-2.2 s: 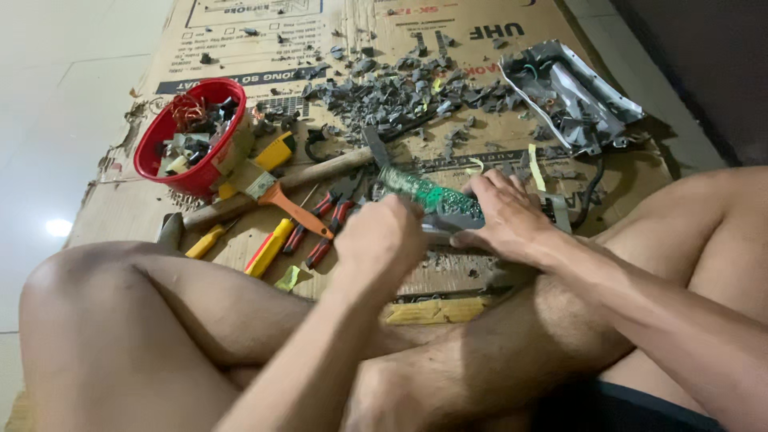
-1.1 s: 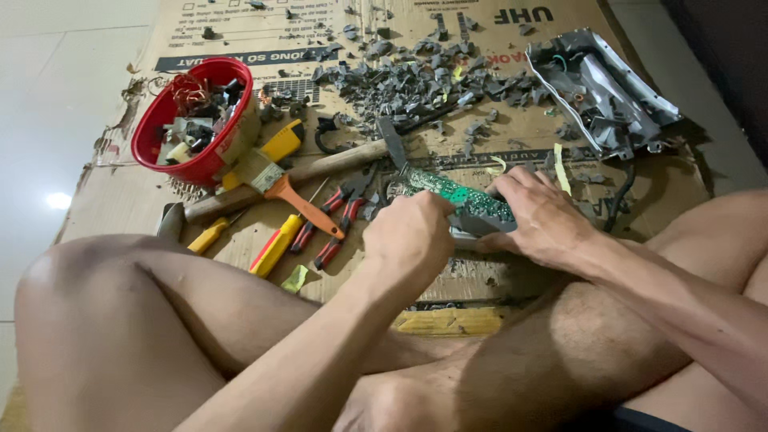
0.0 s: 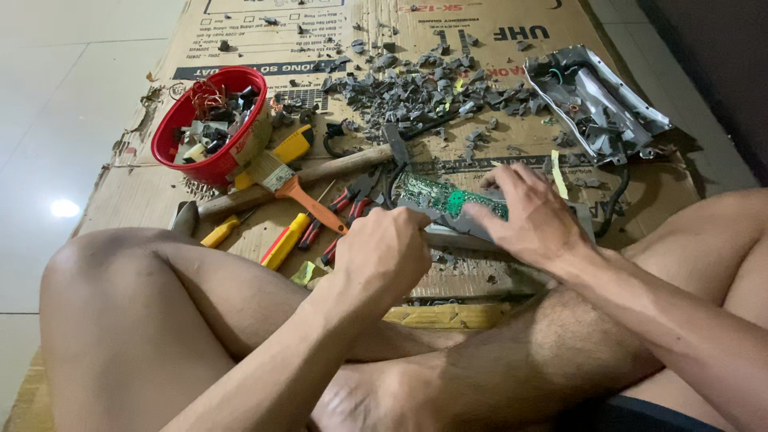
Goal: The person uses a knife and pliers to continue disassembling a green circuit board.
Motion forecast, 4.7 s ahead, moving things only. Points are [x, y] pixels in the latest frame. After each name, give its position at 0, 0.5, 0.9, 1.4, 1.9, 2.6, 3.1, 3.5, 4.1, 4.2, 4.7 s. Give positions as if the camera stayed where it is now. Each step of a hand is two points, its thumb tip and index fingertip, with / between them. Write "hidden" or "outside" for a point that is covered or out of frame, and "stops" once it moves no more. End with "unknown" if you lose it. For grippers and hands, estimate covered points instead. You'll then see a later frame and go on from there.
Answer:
green circuit board: [478, 211] [475, 207] [482, 210] [471, 213] [476, 218] [484, 195] [488, 206] [502, 218] stops
knife: hidden hidden hidden [407, 221] [410, 228] [399, 232] [400, 235] [401, 234] hidden hidden hidden
left hand: [415, 237]/[425, 242] [423, 217]/[427, 238] [452, 205]/[452, 210] [406, 228]/[414, 217] [404, 234]/[419, 231] [407, 230]/[413, 224] [400, 246]/[405, 238] [402, 246]/[405, 233] [415, 237]/[418, 244] [418, 241]/[419, 252] [422, 239]/[433, 226]
right hand: [467, 208]/[484, 188] [465, 232]/[473, 194] [479, 219]/[475, 207] [450, 230]/[441, 211] [478, 191]/[499, 159] [455, 243]/[480, 261] [448, 224]/[459, 187] [463, 235]/[470, 191] [449, 233]/[448, 194] [453, 230]/[447, 194] [460, 230]/[450, 195]

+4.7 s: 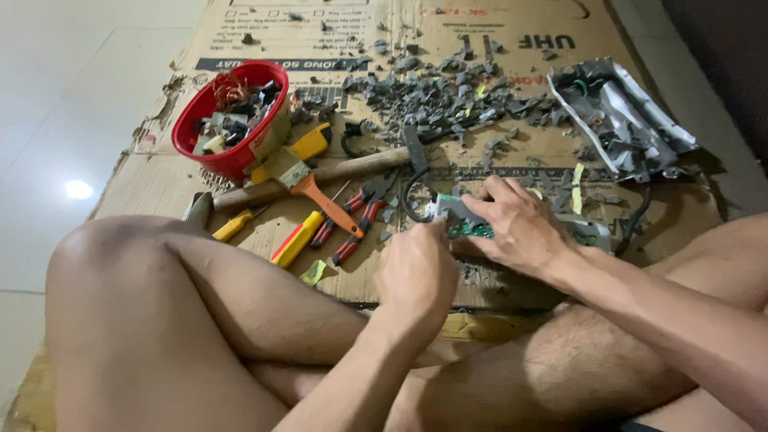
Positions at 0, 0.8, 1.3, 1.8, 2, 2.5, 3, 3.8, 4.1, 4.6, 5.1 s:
green circuit board: [516, 226] [521, 226] [525, 230] [525, 230] [526, 231] [522, 231] [520, 232] [516, 230] [512, 225] [525, 228] [508, 240]
knife: hidden hidden hidden hidden hidden hidden hidden [445, 233] [440, 221] [427, 221] [414, 221]
left hand: [436, 249]/[447, 235] [443, 233]/[453, 226] [449, 233]/[448, 200] [444, 215]/[452, 219] [444, 227]/[448, 211] [423, 202]/[426, 200] [416, 245]/[424, 244] [437, 265]/[444, 237] [446, 248]/[448, 230] [448, 212]/[446, 207] [416, 232]/[414, 215]
right hand: [472, 240]/[465, 204] [481, 220]/[467, 203] [457, 244]/[472, 208] [458, 240]/[474, 205] [466, 225]/[470, 203] [465, 238]/[463, 204] [452, 237]/[464, 187] [472, 250]/[479, 214] [467, 238]/[483, 215] [465, 246]/[479, 213] [439, 219]/[450, 196]

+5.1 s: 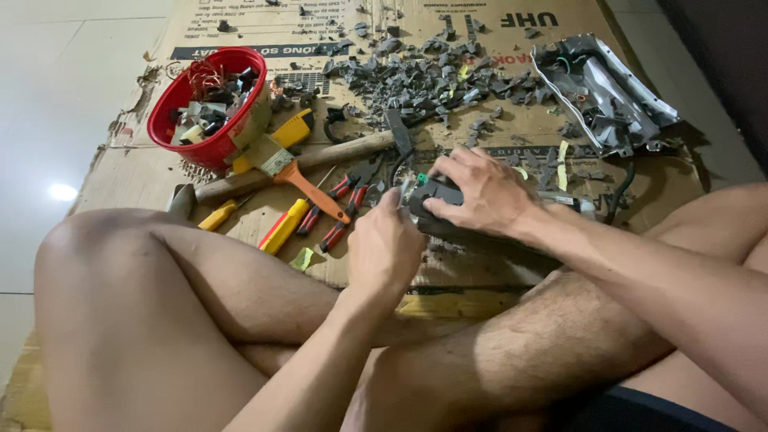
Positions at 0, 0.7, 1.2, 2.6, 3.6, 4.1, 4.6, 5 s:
green circuit board: [494, 216] [487, 232] [486, 226] [494, 223] [485, 205] [493, 217] [480, 208] [482, 208]
knife: [400, 202] [408, 216] [412, 219] [413, 220] [432, 185] [425, 179] [433, 212] [440, 209]
left hand: [402, 212]/[400, 196] [405, 238]/[409, 225] [405, 238]/[413, 227] [407, 236]/[414, 229] [432, 215]/[430, 201] [422, 196]/[428, 204] [418, 247]/[437, 228] [437, 241]/[440, 220]
right hand: [426, 199]/[436, 176] [417, 196]/[435, 178] [424, 183]/[442, 179] [451, 141]/[454, 143] [482, 216]/[469, 187] [463, 226]/[471, 198] [459, 221]/[460, 185] [462, 220]/[464, 188]

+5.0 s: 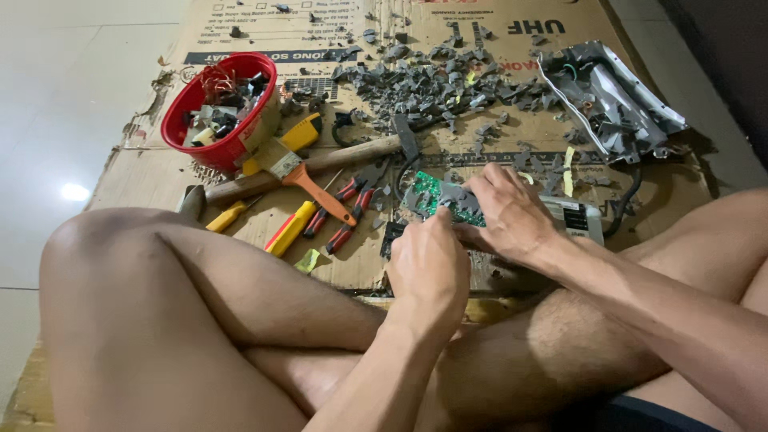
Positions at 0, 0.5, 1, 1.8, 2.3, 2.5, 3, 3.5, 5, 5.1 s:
green circuit board: [486, 212] [487, 212] [491, 213] [489, 229] [486, 218] [484, 216] [475, 213] [479, 209] [473, 210] [472, 212]
knife: [444, 212] [444, 211] [442, 199] [421, 208] hidden hidden hidden hidden hidden hidden
left hand: [440, 244]/[444, 224] [438, 248]/[442, 219] [436, 220]/[443, 207] [413, 228]/[428, 219] [427, 240]/[440, 233] [420, 238]/[437, 238] [412, 241]/[433, 231] [437, 225]/[443, 234] [414, 234]/[426, 224] [422, 231]/[428, 227]
right hand: [466, 225]/[468, 193] [456, 225]/[471, 192] [486, 214]/[473, 195] [483, 163]/[482, 169] [478, 235]/[465, 195] [477, 236]/[466, 194] [468, 232]/[458, 193] [483, 219]/[467, 193] [464, 229]/[452, 190] [463, 228]/[450, 192]

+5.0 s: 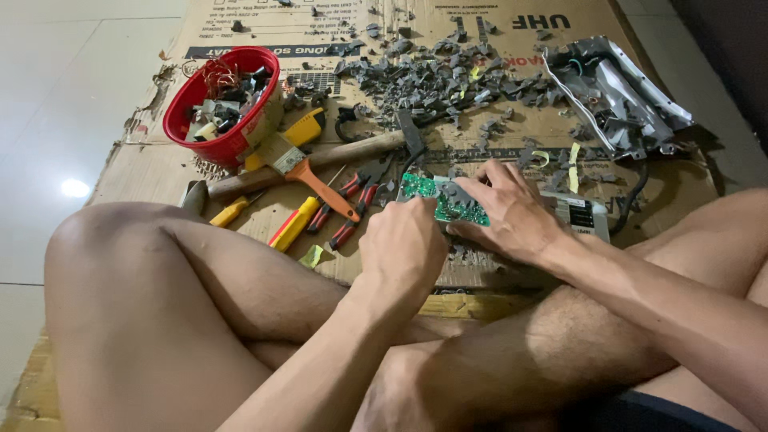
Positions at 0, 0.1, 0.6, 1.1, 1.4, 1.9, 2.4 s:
green circuit board: [480, 208] [479, 209] [479, 208] [495, 212] [484, 225] [487, 222] [502, 212]
knife: hidden hidden hidden hidden [411, 209] [419, 213] [388, 260]
left hand: [421, 231]/[433, 222] [429, 228]/[435, 224] [423, 226]/[431, 222] [437, 209]/[439, 211] [409, 232]/[419, 229] [411, 237]/[422, 220] [361, 206]/[351, 218]
right hand: [470, 227]/[458, 187] [469, 226]/[456, 189] [447, 231]/[462, 190] [455, 229]/[465, 189] [434, 208]/[443, 186] [452, 193]/[462, 196] [505, 240]/[512, 192]

